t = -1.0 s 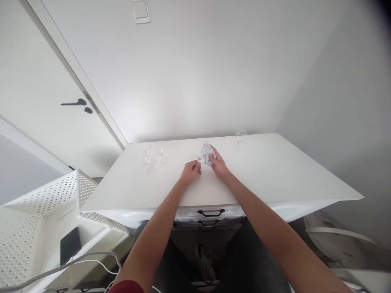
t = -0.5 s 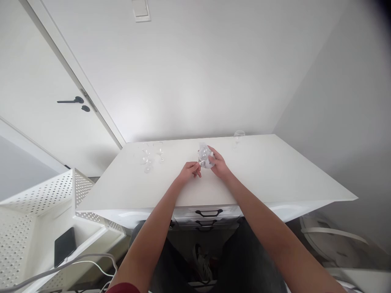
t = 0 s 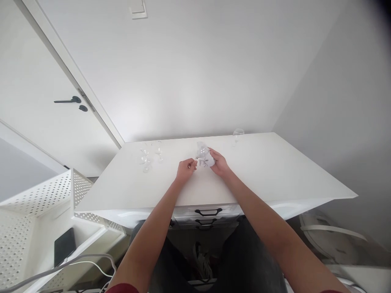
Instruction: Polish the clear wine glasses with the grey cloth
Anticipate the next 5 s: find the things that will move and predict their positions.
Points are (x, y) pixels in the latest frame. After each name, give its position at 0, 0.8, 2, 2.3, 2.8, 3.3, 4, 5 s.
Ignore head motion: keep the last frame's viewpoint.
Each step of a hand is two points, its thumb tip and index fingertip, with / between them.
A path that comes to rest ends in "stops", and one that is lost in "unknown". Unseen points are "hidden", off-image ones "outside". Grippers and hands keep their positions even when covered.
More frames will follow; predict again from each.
grey cloth: (206, 157) (204, 157) (198, 161) (199, 160) (195, 163) (199, 167) (202, 159) (205, 161)
clear wine glass: (201, 155) (199, 159) (196, 154) (193, 156) (192, 158) (192, 160) (190, 157) (193, 159)
left hand: (196, 161)/(195, 168) (197, 165)/(195, 171) (194, 166)/(196, 167) (193, 165)/(193, 168) (199, 162)/(193, 153) (196, 162)/(193, 153) (196, 161)/(188, 151) (201, 165)/(192, 154)
right hand: (211, 149)/(204, 149) (201, 160)/(197, 157) (196, 162)/(195, 157) (194, 164)/(195, 160) (193, 166)/(192, 166) (193, 166)/(193, 167) (206, 151)/(201, 153) (201, 158)/(201, 158)

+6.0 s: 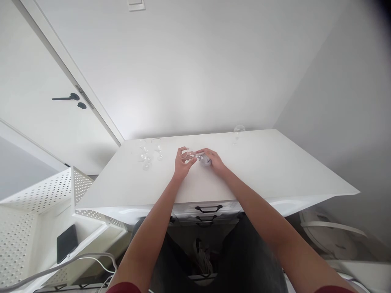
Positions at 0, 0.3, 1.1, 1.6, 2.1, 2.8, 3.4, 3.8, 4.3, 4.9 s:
grey cloth: (205, 160) (202, 159) (209, 158) (198, 169) (207, 163) (219, 156) (221, 157) (223, 154) (224, 152) (218, 154)
clear wine glass: (191, 155) (188, 154) (188, 153) (189, 153) (189, 151) (231, 139) (239, 140) stops
left hand: (197, 158)/(187, 150) (192, 155)/(185, 149) (190, 152)/(183, 151) (194, 155)/(186, 147) (194, 154)/(186, 145) (190, 155)/(190, 158) (190, 155)/(191, 160) (189, 154)/(191, 160) (177, 154)/(173, 152) (164, 154)/(156, 150)
right hand: (205, 150)/(201, 152) (196, 165)/(196, 157) (203, 154)/(199, 155) (199, 167)/(189, 162) (199, 167)/(192, 164) (221, 156)/(221, 155) (224, 157)/(230, 154) (225, 156)/(230, 154) (224, 153)/(226, 150) (218, 157)/(217, 156)

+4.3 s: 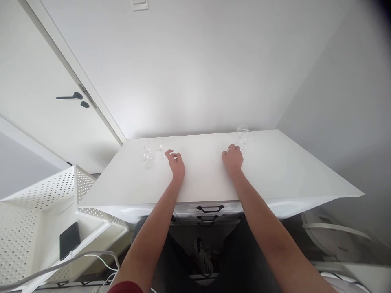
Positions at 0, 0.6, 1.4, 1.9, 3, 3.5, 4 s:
grey cloth: (226, 152) (220, 154) (215, 158) (212, 155) (209, 159) (219, 151) (203, 154)
clear wine glass: (161, 147) (161, 147) (170, 148) (188, 152) (191, 156) stops
left hand: (179, 153)/(176, 151) (167, 153)/(158, 150) (168, 149)/(168, 146) (189, 153)/(187, 146) (194, 157)/(193, 149) (194, 157)/(193, 150) (192, 154)/(189, 148)
right hand: (227, 153)/(228, 150) (220, 157)/(219, 156) (214, 150)/(211, 151) (215, 156)/(213, 146) (208, 159)/(211, 157) (218, 154)/(222, 153) (211, 160)/(215, 158)

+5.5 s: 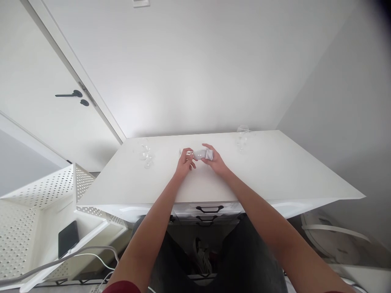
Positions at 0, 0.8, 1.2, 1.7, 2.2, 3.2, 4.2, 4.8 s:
grey cloth: (205, 155) (212, 151) (214, 151) (217, 149) (210, 150) (206, 156) (206, 156) (211, 155)
clear wine glass: (195, 155) (200, 152) (204, 154) (205, 155) (205, 153) (204, 153) (204, 156) (206, 156)
left hand: (194, 154)/(193, 152) (193, 154)/(192, 151) (197, 157)/(198, 160) (198, 161)/(198, 165) (198, 158)/(196, 166) (198, 157)/(195, 165) (201, 162)/(195, 169) (200, 161)/(195, 168)
right hand: (202, 159)/(203, 146) (208, 153)/(211, 143) (208, 154)/(212, 145) (220, 143)/(218, 141) (224, 143)/(212, 144) (215, 160)/(212, 144) (210, 158)/(209, 146) (210, 152)/(212, 146)

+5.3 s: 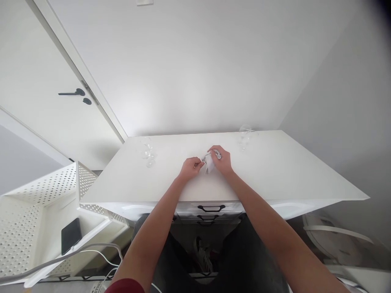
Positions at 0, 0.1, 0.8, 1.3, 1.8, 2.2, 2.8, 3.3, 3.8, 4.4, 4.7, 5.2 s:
grey cloth: (211, 161) (211, 160) (212, 156) (206, 157) (210, 161) (206, 171) (205, 169) (204, 167) (207, 165) (205, 154) (210, 155) (210, 156)
clear wine glass: (207, 158) (207, 157) (207, 153) (207, 153) (205, 155) (198, 155) (196, 154) (196, 154) (196, 154) (198, 154) stops
left hand: (203, 162)/(197, 169) (202, 162)/(196, 169) (200, 158)/(198, 166) (204, 162)/(203, 166) (198, 155)/(197, 156) (200, 157)/(201, 151) (200, 157)/(197, 150) (199, 155)/(196, 150) (198, 154)/(197, 150) (201, 159)/(196, 147) (205, 162)/(200, 149) (204, 160)/(199, 148)
right hand: (210, 152)/(208, 152) (214, 148)/(212, 150) (218, 147)/(211, 145) (206, 160)/(204, 154) (208, 151)/(205, 157) (203, 159)/(200, 164) (202, 161)/(201, 165) (201, 162)/(199, 161) (203, 155)/(202, 160) (209, 149)/(206, 150) (207, 154)/(211, 151) (207, 155)/(210, 151)

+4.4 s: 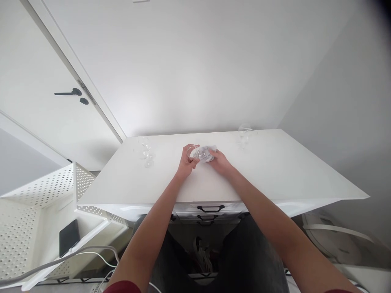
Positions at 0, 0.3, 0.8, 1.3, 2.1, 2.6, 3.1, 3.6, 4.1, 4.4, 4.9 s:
grey cloth: (205, 154) (209, 155) (209, 156) (197, 166) (207, 159) (213, 157) (219, 152) stops
clear wine glass: (197, 154) (199, 156) (198, 156) (190, 151) (210, 142) (223, 139) (231, 135) stops
left hand: (200, 159)/(195, 147) (204, 162)/(200, 149) (203, 161)/(198, 148) (195, 153)/(189, 145) (187, 150)/(190, 152) (189, 152)/(191, 156) (190, 153)/(193, 157) (190, 153)/(192, 158) (176, 152)/(177, 156) (162, 153)/(159, 152) (143, 163)/(137, 161)
right hand: (208, 149)/(205, 150) (207, 154)/(210, 151) (206, 155)/(210, 151) (199, 172)/(192, 166) (207, 161)/(208, 158) (214, 157)/(216, 156) (217, 154)/(221, 152) stops

